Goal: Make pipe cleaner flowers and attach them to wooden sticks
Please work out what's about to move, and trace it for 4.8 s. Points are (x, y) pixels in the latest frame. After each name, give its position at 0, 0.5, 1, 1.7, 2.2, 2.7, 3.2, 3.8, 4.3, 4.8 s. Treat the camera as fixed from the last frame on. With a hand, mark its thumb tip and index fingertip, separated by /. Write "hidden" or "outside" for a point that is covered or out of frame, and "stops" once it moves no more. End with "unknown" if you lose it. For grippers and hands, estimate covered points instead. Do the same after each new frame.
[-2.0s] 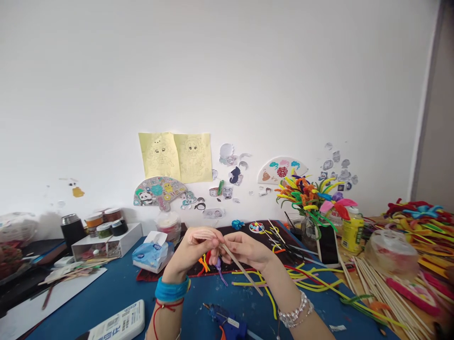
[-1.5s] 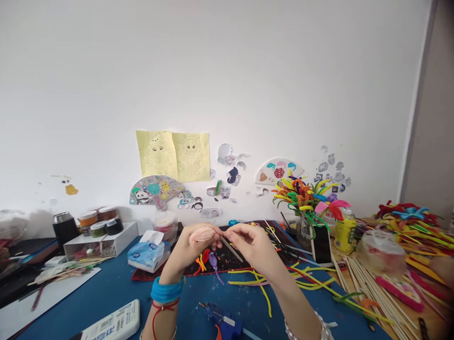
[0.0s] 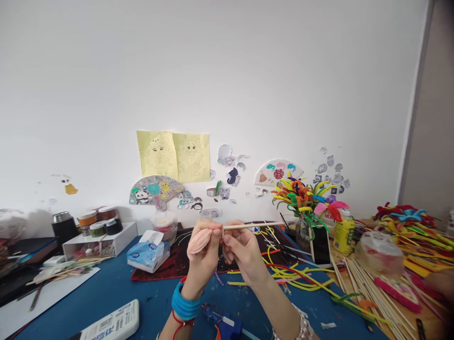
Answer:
pale pink pipe cleaner petal: (199, 241) (215, 241) (220, 233) (218, 240) (236, 238) (235, 240) (240, 250) (237, 285) (216, 265) (211, 230)
long wooden stick: (238, 227) (262, 223) (270, 222) (278, 220) (284, 219) (289, 222) (315, 277) (253, 320) (257, 311) (253, 225)
left hand: (218, 231)/(218, 229) (230, 237)/(229, 224) (230, 241)/(227, 216) (229, 240)/(233, 233) (240, 240)/(242, 255) (239, 240)/(242, 249) (243, 251)/(246, 263) (233, 289)/(236, 301) (217, 263)/(215, 275) (203, 236)/(207, 233)
right hand: (226, 237)/(225, 231) (238, 227)/(235, 230) (242, 227)/(238, 227) (241, 236)/(238, 234) (245, 240)/(243, 237) (246, 241)/(244, 238) (245, 252)/(244, 255) (241, 260)/(239, 260) (233, 305)/(217, 286) (221, 242)/(209, 259)

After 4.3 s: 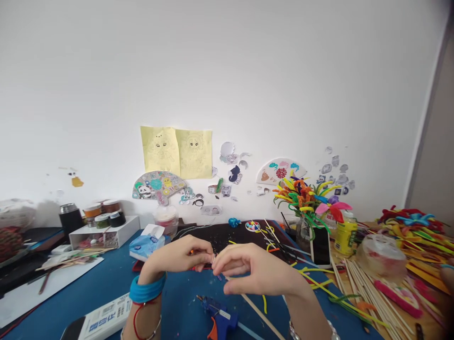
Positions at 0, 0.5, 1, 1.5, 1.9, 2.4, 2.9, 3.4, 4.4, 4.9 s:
pale pink pipe cleaner petal: (213, 260) (209, 225) (226, 235) (231, 235) (235, 234) (241, 239) (239, 239) hidden hidden hidden
long wooden stick: (252, 305) (251, 222) (278, 224) (277, 232) (284, 227) (302, 226) (312, 229) (287, 218) stops
left hand: (214, 258)/(212, 269) (201, 231)/(206, 228) (213, 232)/(220, 228) (222, 234)/(231, 230) (230, 239)/(235, 239) (242, 240)/(239, 258) (239, 236)/(235, 255) (230, 237)/(234, 236) (236, 237)/(238, 243) (234, 236)/(237, 241)
right hand: (227, 298)/(213, 279) (219, 237)/(207, 253) (233, 238)/(224, 233) (233, 232)/(233, 233) (238, 241)/(236, 233) (243, 244)/(244, 238) (245, 242)/(240, 240) (237, 234)/(235, 228) (243, 229)/(245, 218) (243, 235)/(245, 224)

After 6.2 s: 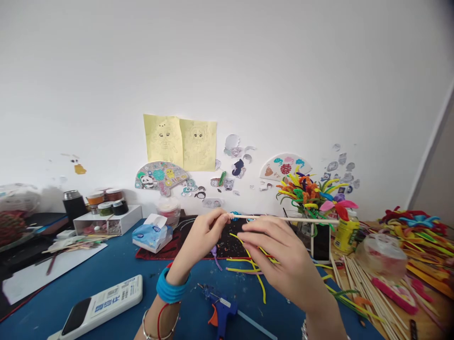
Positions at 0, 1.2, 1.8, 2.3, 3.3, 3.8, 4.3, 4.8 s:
pale pink pipe cleaner petal: (228, 216) (216, 203) (215, 204) (217, 204) (220, 202) (260, 226) (266, 232) (267, 235)
long wooden stick: (284, 219) (278, 251) (277, 250) (265, 239) (263, 240) (201, 263) stops
left hand: (228, 215)/(229, 227) (225, 211)/(229, 213) (225, 213)/(229, 219) (235, 217)/(234, 216) (238, 222)/(239, 230) (245, 249)/(237, 261) (248, 251)/(237, 261) (250, 252)/(239, 263)
right hand: (249, 244)/(237, 236) (238, 224)/(232, 216) (236, 225)/(228, 216) (240, 223)/(233, 215) (241, 228)/(240, 227) (277, 229)/(254, 234) (284, 237)/(262, 239) (280, 237)/(265, 236)

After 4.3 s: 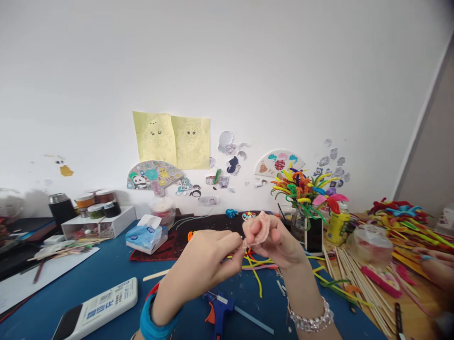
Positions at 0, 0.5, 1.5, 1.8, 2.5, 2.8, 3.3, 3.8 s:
pale pink pipe cleaner petal: (260, 230) (261, 232) (253, 215) (252, 214) (254, 214) (253, 215) (221, 194) (198, 188)
long wooden stick: (193, 264) (194, 263) (196, 260) (198, 258) (197, 258) (200, 259) (212, 220) (189, 214)
left hand: (242, 249)/(231, 260) (244, 250)/(232, 262) (241, 230)/(239, 233) (241, 230)/(240, 232) (242, 231)/(240, 235) (243, 231)/(242, 234) (219, 214)/(217, 221) (197, 210)/(195, 219)
right hand: (277, 233)/(255, 236) (273, 234)/(258, 233) (255, 218)/(245, 203) (255, 213)/(244, 205) (253, 215)/(247, 216) (255, 210)/(250, 219) (243, 233)/(245, 243) (211, 334)/outside

